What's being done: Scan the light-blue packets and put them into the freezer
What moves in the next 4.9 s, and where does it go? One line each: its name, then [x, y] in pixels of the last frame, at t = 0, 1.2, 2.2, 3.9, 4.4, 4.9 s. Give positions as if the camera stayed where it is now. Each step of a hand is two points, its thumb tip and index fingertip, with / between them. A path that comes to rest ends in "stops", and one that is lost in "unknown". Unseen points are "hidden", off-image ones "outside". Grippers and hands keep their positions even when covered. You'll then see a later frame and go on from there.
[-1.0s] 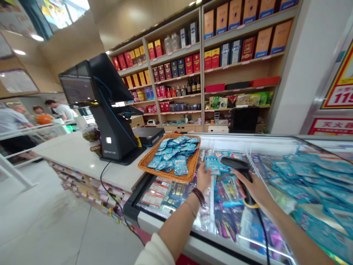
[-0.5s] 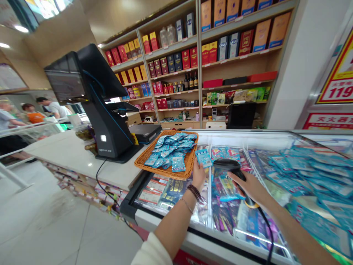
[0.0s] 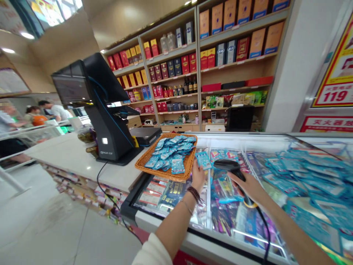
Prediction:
black and yellow barcode scanner: [233, 169] outside [226, 168] [231, 170] [273, 169] outside
light-blue packet: [204, 160] [339, 164] hidden hidden hidden hidden
light-blue packet: [178, 166] [178, 166] [175, 164] [206, 164] [212, 165] [302, 184]
left hand: [207, 164]/[205, 158] [335, 171]/[320, 151] [176, 170]/[176, 161] [209, 169]/[206, 162] [217, 168]/[211, 164] [302, 187]/[292, 178]
right hand: [226, 173]/[236, 185] outside [219, 172]/[226, 179] [224, 173]/[232, 186] [262, 168]/[267, 180] outside

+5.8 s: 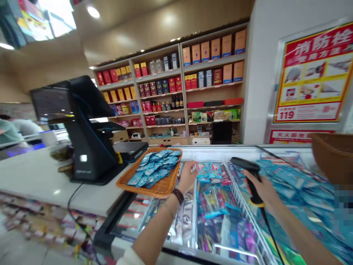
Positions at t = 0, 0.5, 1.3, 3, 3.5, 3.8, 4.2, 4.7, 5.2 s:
black and yellow barcode scanner: [249, 170] [217, 177] [220, 177] hidden outside outside [265, 170] [215, 177] [218, 178]
light-blue packet: hidden [153, 171] [168, 162] [204, 172] [286, 192] [301, 196] hidden hidden hidden
left hand: [195, 170]/[199, 164] [158, 181]/[156, 174] [168, 165]/[168, 162] [206, 173]/[205, 176] [286, 193]/[281, 192] [280, 185]/[276, 175] [200, 165]/[203, 160] [154, 177]/[142, 172] [161, 179]/[157, 169]
right hand: [240, 171]/[246, 180] [209, 180]/[215, 188] [214, 180]/[216, 188] unknown

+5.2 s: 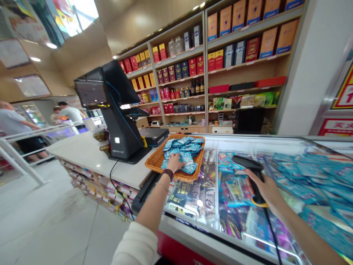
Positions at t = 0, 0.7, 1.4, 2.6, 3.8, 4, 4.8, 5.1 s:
black and yellow barcode scanner: [252, 169] [254, 168] [248, 171] outside [245, 165] [250, 168] [250, 169] [248, 171]
light-blue packet: [175, 155] [189, 148] [212, 159] hidden hidden hidden hidden hidden
light-blue packet: [189, 168] [189, 168] [189, 168] [189, 168] [188, 167] [188, 165] [219, 158] [214, 158]
left hand: [184, 164]/[180, 154] [191, 154]/[186, 146] [218, 161]/[212, 159] unknown
right hand: [241, 170]/[246, 177] [243, 170]/[249, 178] [242, 174]/[251, 187] outside [237, 167]/[242, 175] [240, 170]/[244, 177] [243, 171]/[247, 180] [240, 173]/[249, 186]

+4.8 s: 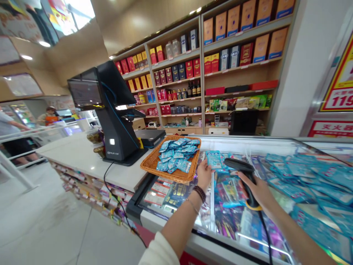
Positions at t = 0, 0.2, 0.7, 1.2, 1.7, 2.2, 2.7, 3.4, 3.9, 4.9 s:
black and yellow barcode scanner: [244, 170] [242, 173] [240, 174] [277, 173] outside outside [252, 163] [243, 172] stops
light-blue packet: [213, 160] [209, 160] [208, 159] [215, 162] [316, 186] hidden hidden hidden hidden hidden
light-blue packet: hidden hidden hidden hidden hidden hidden hidden [184, 156] [213, 163] [244, 168]
left hand: [214, 165]/[213, 161] [210, 166]/[208, 162] [209, 165]/[207, 160] [218, 167]/[217, 164] [308, 186]/[298, 176] [311, 176]/[299, 162] [188, 159]/[193, 153] [183, 161]/[184, 156] [219, 168]/[212, 160] unknown
right hand: [236, 173]/[241, 182] [234, 175]/[242, 187] [232, 177]/[242, 190] [268, 174]/[273, 185] outside outside [245, 163]/[249, 172] [235, 173]/[240, 183] [235, 174]/[241, 183] [236, 175]/[242, 186]

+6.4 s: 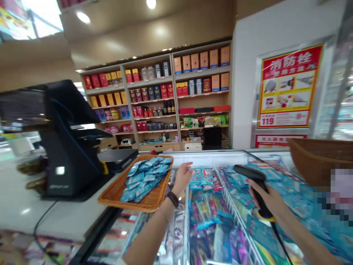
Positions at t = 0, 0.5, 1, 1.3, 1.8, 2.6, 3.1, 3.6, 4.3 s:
black and yellow barcode scanner: [255, 180] [199, 184] [204, 185] [206, 183] [201, 189] [205, 188] [295, 189] [330, 199] [215, 176]
light-blue packet: hidden [146, 177] [160, 174] [184, 177] [181, 180] [179, 179] [225, 176] [262, 172] hidden
left hand: [192, 170]/[192, 164] [147, 185]/[150, 176] [153, 179]/[161, 174] [178, 179]/[182, 177] [179, 179]/[178, 178] [176, 181]/[176, 182] [224, 176]/[219, 177] [264, 170]/[260, 166] [154, 179]/[154, 171]
right hand: [245, 181]/[251, 190] [191, 187]/[198, 196] [198, 188]/[202, 196] [200, 187]/[203, 196] [194, 193]/[202, 205] [198, 192]/[206, 204] [283, 188]/[293, 203] [312, 198]/[323, 214] [208, 177]/[213, 185]

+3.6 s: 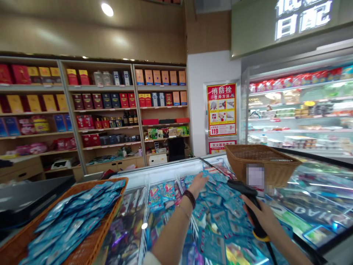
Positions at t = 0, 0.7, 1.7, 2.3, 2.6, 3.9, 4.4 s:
black and yellow barcode scanner: [247, 194] [169, 196] [157, 212] [160, 210] [159, 214] [223, 194] [245, 196]
light-blue packet: hidden hidden [57, 226] [128, 200] [130, 207] [183, 196] [202, 184]
left hand: [210, 178]/[208, 174] [92, 220]/[94, 207] [74, 240]/[68, 225] [126, 203]/[123, 209] [133, 208]/[127, 217] [183, 197]/[179, 199] [208, 194]/[209, 193]
right hand: [238, 196]/[246, 207] [160, 200]/[167, 207] [149, 219]/[154, 223] [151, 217]/[158, 226] [151, 218]/[159, 233] [215, 197]/[222, 209] [236, 198]/[243, 209]

